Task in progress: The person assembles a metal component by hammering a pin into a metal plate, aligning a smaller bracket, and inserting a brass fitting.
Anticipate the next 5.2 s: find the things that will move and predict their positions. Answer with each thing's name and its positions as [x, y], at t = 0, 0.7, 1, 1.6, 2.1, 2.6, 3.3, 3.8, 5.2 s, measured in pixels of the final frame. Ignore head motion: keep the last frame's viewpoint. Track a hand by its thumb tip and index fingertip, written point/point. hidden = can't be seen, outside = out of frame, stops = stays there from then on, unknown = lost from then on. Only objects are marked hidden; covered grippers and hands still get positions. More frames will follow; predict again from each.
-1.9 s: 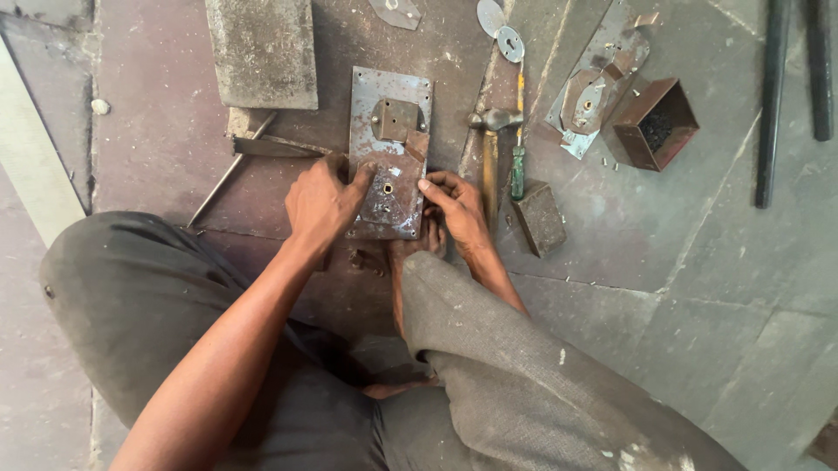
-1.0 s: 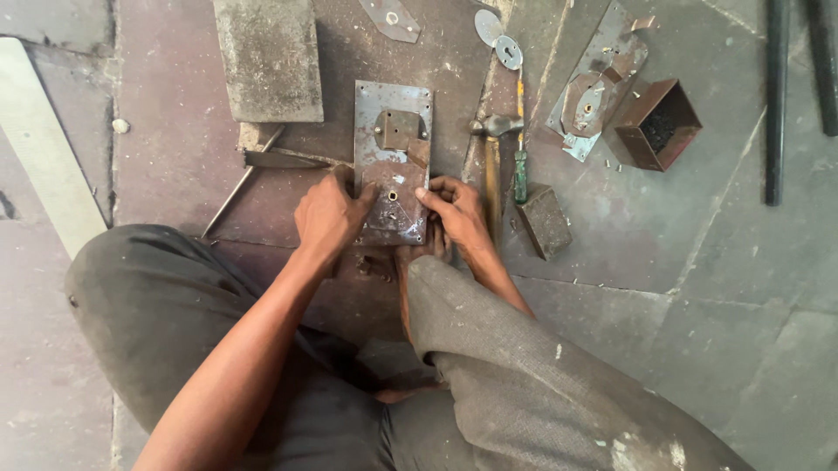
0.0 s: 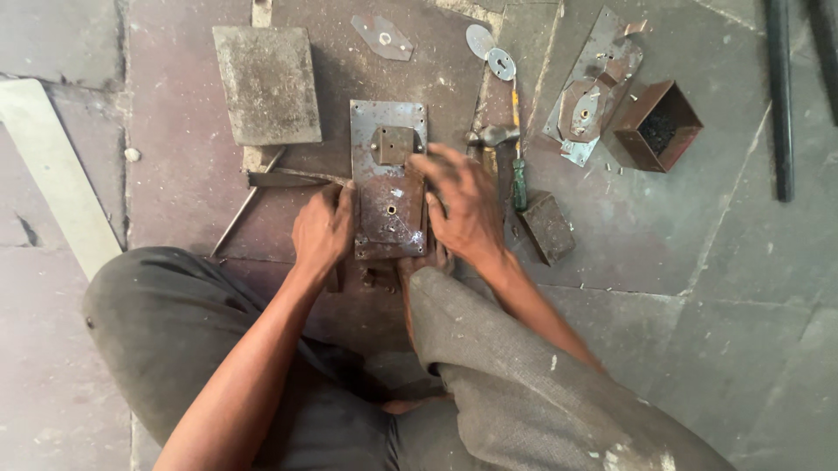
large rusty rectangular lock plate: [390, 178] [378, 207] [361, 210] [465, 160] [422, 170] [359, 205] [359, 213] [367, 215] [389, 281]
octagonal metal bracket plate with bent tab: [392, 207] hidden hidden [318, 159] [313, 166] hidden hidden hidden hidden
small brass fitting: [392, 209] hidden hidden [316, 161] [315, 162] hidden hidden hidden hidden
left hand: [350, 184]/[347, 198] [300, 167]/[340, 166] [324, 167]/[351, 177] [297, 158]/[319, 159] [287, 163]/[307, 173] [275, 166]/[316, 157] [330, 172]/[352, 184] [342, 182]/[358, 187] [318, 240]/[337, 218]
right hand: [437, 191]/[433, 161] [411, 211]/[409, 220] [395, 213]/[379, 195] [462, 216]/[495, 166] [455, 214]/[449, 188] [399, 238]/[397, 191] [390, 236]/[386, 202] [393, 228]/[377, 194] [529, 194]/[505, 180]

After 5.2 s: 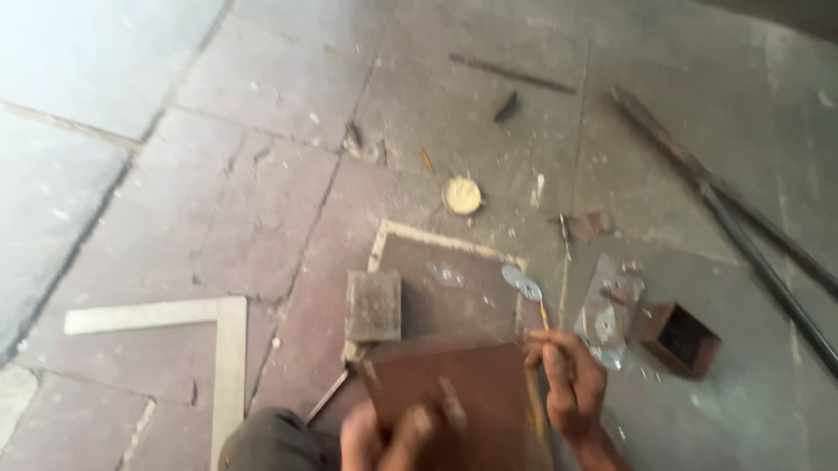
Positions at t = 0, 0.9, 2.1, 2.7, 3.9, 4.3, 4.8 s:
large rusty rectangular lock plate: [452, 408] [440, 368] [473, 426] [464, 426] [452, 393] [446, 381] [449, 376]
left hand: [407, 367]/[418, 358] [423, 341]/[434, 350] [458, 414]/[471, 381] [452, 404]/[466, 400] [425, 366]/[446, 370] [433, 357]/[446, 368] [436, 349]/[444, 361]
right hand: [553, 348]/[535, 339] [458, 376]/[435, 369] [460, 396]/[462, 393] [463, 418]/[456, 408] [458, 422]/[445, 392] [459, 409]/[443, 385] [462, 403]/[449, 381]

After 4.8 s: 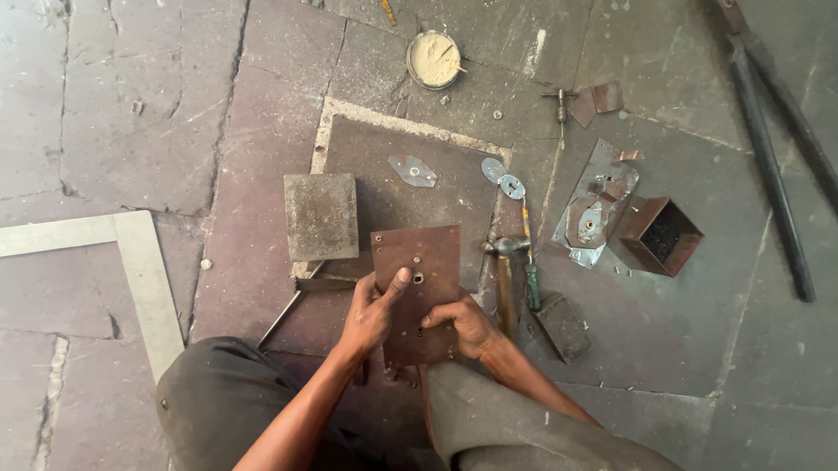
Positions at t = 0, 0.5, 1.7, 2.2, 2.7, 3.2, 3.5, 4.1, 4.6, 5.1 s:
large rusty rectangular lock plate: [419, 296] [418, 293] [412, 287] [410, 278] [408, 277] [409, 276] [431, 264] [482, 192] stops
small thin applicator stick: [460, 69] [460, 69] [460, 69] [460, 69] [460, 69] [460, 69] [460, 69] [460, 69] [476, 36] [443, 30]
left hand: [406, 272]/[414, 281] [404, 265]/[415, 276] [397, 258]/[409, 270] [389, 249]/[405, 259] [400, 258]/[407, 258] [389, 250]/[402, 251] [388, 252]/[402, 250] [391, 248]/[394, 254] [383, 250]/[387, 256] [378, 250]/[386, 246]
right hand: [432, 319]/[419, 297] [432, 315]/[422, 309] [425, 307]/[414, 289] [415, 312]/[443, 259] [414, 315]/[441, 258] [416, 314]/[444, 256] [439, 301]/[459, 249] [500, 210]/[510, 164] [477, 44]/[479, 36] [451, 45]/[446, 40]

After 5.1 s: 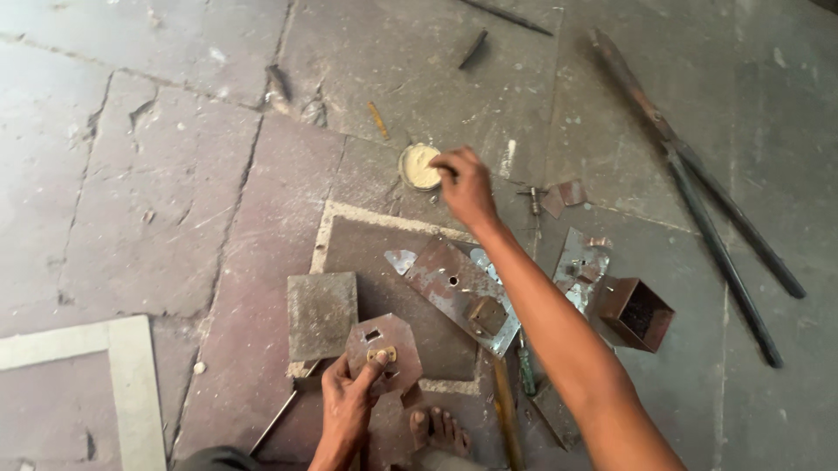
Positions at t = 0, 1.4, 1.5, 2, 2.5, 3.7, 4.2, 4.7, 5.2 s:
octagonal metal bracket plate with bent tab: [384, 355] [289, 392] [284, 393] [286, 398] [302, 393] [376, 349] [397, 288] [367, 330] [367, 330]
small brass fitting: [381, 355] [376, 348] [374, 349] [370, 351] [372, 349] [398, 382] stops
wooden-handled ball-peen hammer: [504, 392] [504, 392] [504, 392] [504, 392] [504, 392] [504, 392] [517, 374] [529, 355] [521, 367]
dark tapered steel punch: [328, 391] [328, 391] [328, 391] [328, 391] [328, 391] [328, 391] [328, 391] [355, 364] [352, 284]
small thin applicator stick: [429, 166] [369, 354] [367, 354] [383, 347] [381, 347] [389, 351] hidden hidden hidden
left hand: [379, 357]/[386, 350] [376, 355]/[377, 350] [374, 357]/[376, 348] [370, 356]/[373, 346] [370, 354]/[371, 347] [336, 329]/[348, 331] [379, 392]/[367, 391] [363, 354]/[357, 367] [354, 286]/[355, 270]
right hand: [436, 172]/[432, 168] [372, 361]/[359, 353] [366, 366]/[362, 354] [390, 353]/[382, 343] [382, 358]/[380, 346] [408, 362]/[404, 343] [431, 263]/[426, 263] [510, 353]/[526, 327] [528, 405]/[532, 392]

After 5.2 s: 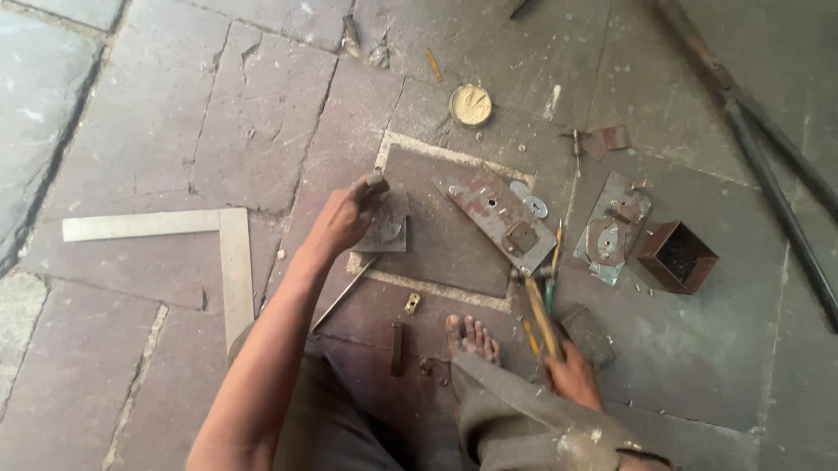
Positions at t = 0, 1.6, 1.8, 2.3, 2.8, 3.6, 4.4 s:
octagonal metal bracket plate with bent tab: [386, 217] [386, 217] [386, 217] [386, 217] [386, 217] [386, 217] [349, 181]
wooden-handled ball-peen hammer: [542, 318] hidden [805, 314] [486, 240] [733, 177] [483, 284] [479, 258]
dark tapered steel punch: [375, 187] [371, 181] [373, 185] [360, 180] [355, 182] [342, 218] [367, 312]
left hand: [379, 196]/[381, 182] [376, 189]/[378, 180] [377, 192]/[378, 180] [365, 189]/[368, 175] [366, 192]/[368, 182] [358, 226]/[353, 219] [347, 170]/[335, 169]

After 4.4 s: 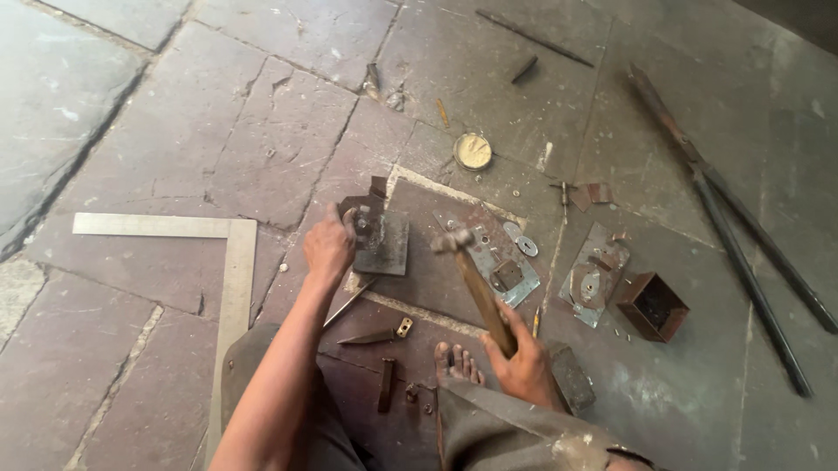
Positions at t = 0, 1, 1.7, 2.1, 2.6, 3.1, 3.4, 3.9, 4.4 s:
octagonal metal bracket plate with bent tab: [363, 218] [360, 226] [370, 243] [369, 233] [398, 264] [471, 317] [479, 307] [427, 272] [405, 275]
wooden-handled ball-peen hammer: [479, 290] [415, 240] [391, 254] [409, 252] [489, 351] [489, 351] [489, 351] [489, 351] [488, 362]
long thin steel rod punch: [348, 302] [348, 302] [348, 302] [348, 302] [348, 302] [348, 302] [351, 316] [354, 335] [321, 229]
small dark metal nut: [410, 394] [410, 394] [410, 394] [410, 394] [410, 394] [420, 371] [392, 253] hidden hidden
left hand: [353, 211]/[340, 210] [360, 242]/[352, 243] [364, 246]/[358, 245] [360, 247]/[353, 248] [388, 261]/[386, 251] [413, 371]/[412, 368] [388, 257]/[387, 250] [325, 338]/[327, 339] [349, 254]/[341, 244]
right hand: [482, 338]/[500, 306] [436, 286]/[434, 248] [428, 293]/[420, 257] [437, 298]/[434, 260] [493, 351]/[506, 320] [496, 338]/[502, 318] [502, 330]/[508, 309] [450, 293]/[455, 274] [430, 292]/[436, 273]

